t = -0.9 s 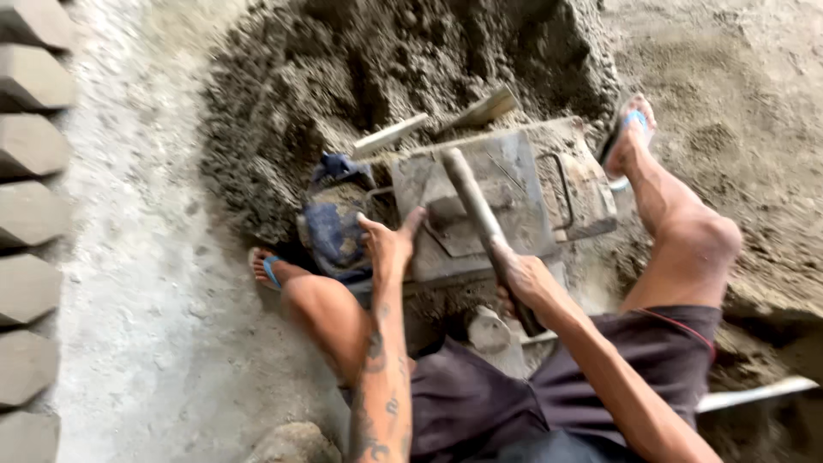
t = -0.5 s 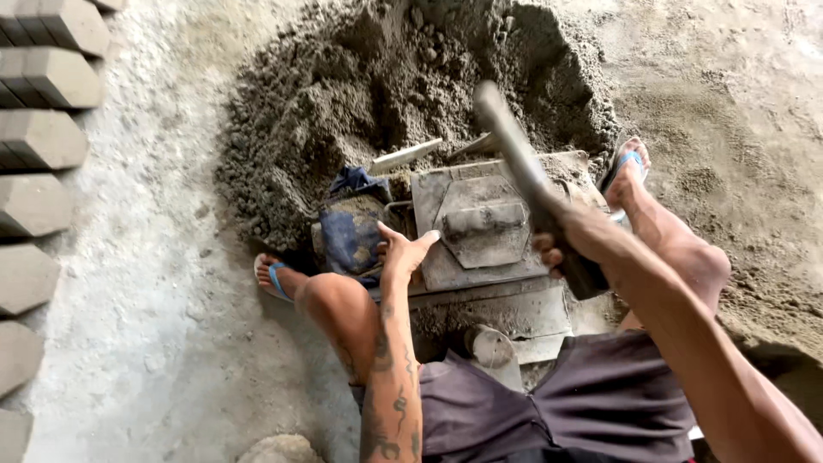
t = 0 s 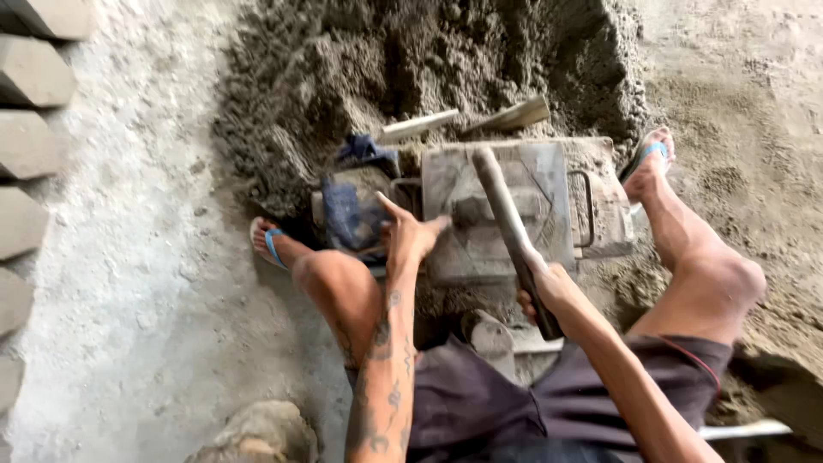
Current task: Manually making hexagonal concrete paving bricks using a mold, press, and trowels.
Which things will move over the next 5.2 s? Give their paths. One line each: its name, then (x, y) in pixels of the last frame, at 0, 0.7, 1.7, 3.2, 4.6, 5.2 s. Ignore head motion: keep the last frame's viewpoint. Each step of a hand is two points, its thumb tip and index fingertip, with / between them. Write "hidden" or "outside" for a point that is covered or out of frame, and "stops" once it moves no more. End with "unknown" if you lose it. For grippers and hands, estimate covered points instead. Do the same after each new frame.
metal pipe: (517, 244) (553, 248) (526, 244) (616, 211) (621, 223) (621, 223)
square metal mold with side handles: (496, 212) (496, 212) (496, 212) (495, 207) (501, 339) (494, 339)
hexagonal press plate with handle: (491, 208) (491, 208) (491, 208) (491, 208) (516, 335) (520, 319)
left hand: (447, 223)/(377, 201) (439, 205)/(389, 210) (426, 191)/(391, 195) (446, 210)/(384, 190) (400, 301)/(416, 342) (404, 316)/(407, 334)
right hand: (525, 248)/(515, 294) (560, 244)/(548, 298) (536, 240)/(524, 288) (611, 233)/(614, 267) (585, 294)/(575, 304) (566, 297)/(564, 318)

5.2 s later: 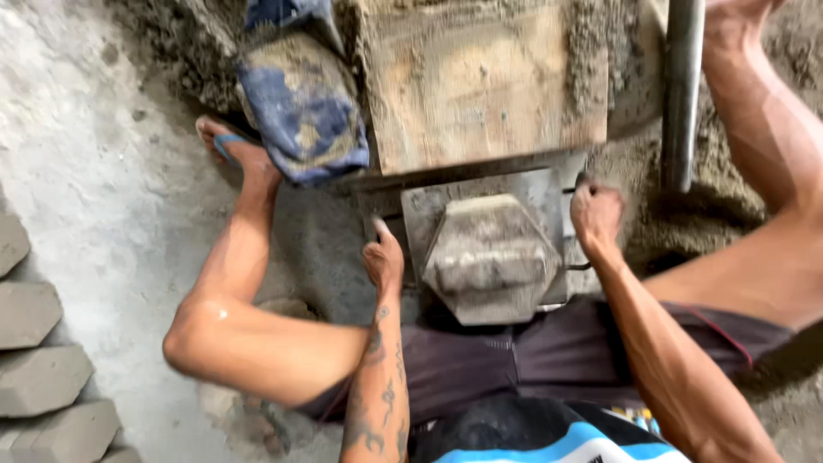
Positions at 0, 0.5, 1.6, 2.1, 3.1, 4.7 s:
square metal mold with side handles: (486, 238) (483, 238) (457, 205) (457, 205) (457, 205) hidden
hexagonal press plate with handle: (491, 266) (491, 266) (471, 280) (465, 283) (233, 111) hidden
hexagonal concrete brick: (486, 250) (486, 250) (486, 250) (486, 250) (486, 250) outside
left hand: (378, 225)/(387, 240) (397, 234)/(392, 232) (478, 299)/(470, 260) (478, 299)/(470, 263) (280, 113)/(241, 103) unknown
right hand: (578, 182)/(573, 207) (554, 202)/(554, 213) (489, 295)/(489, 249) (488, 297)/(488, 252) (337, 102)/(267, 86) (299, 428)/(261, 346)

